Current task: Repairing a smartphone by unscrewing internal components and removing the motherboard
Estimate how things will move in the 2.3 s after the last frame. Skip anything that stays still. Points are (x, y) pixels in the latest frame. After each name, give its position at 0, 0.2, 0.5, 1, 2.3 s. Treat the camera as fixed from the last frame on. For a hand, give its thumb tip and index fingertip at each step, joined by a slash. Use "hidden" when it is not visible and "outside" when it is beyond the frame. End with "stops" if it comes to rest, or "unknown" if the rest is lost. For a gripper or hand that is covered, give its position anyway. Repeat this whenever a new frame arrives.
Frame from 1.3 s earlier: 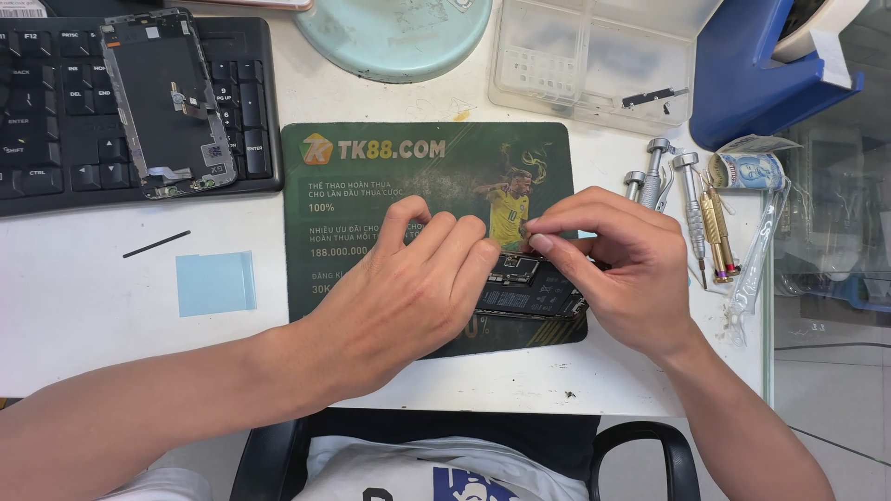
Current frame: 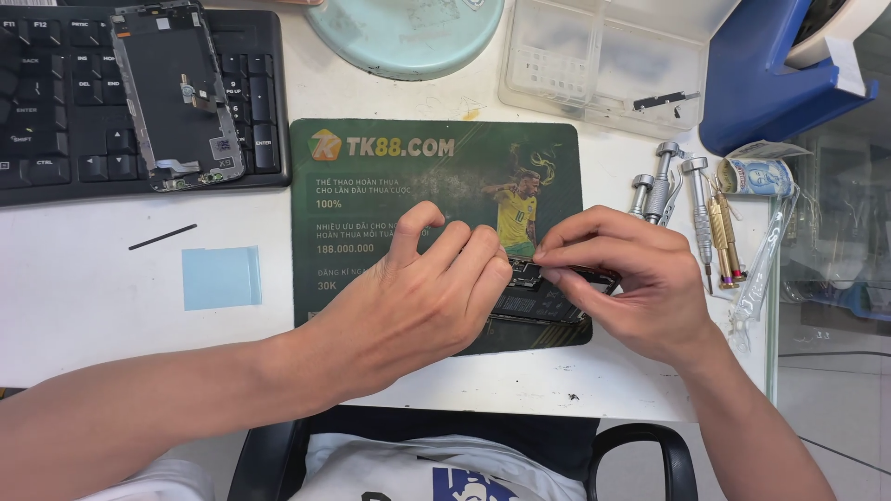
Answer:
opened smartphone body with exposed battery: (517, 288) (515, 287) (506, 273) stops
left hand: (461, 265)/(466, 270) (462, 262)/(469, 266) (428, 181)/(406, 125) (319, 101)/(326, 126) (300, 2)/(251, 8)
right hand: (549, 266)/(538, 262) (552, 257)/(536, 257) (528, 234)/(522, 226) (563, 222)/(547, 222) (539, 307)/(543, 213)

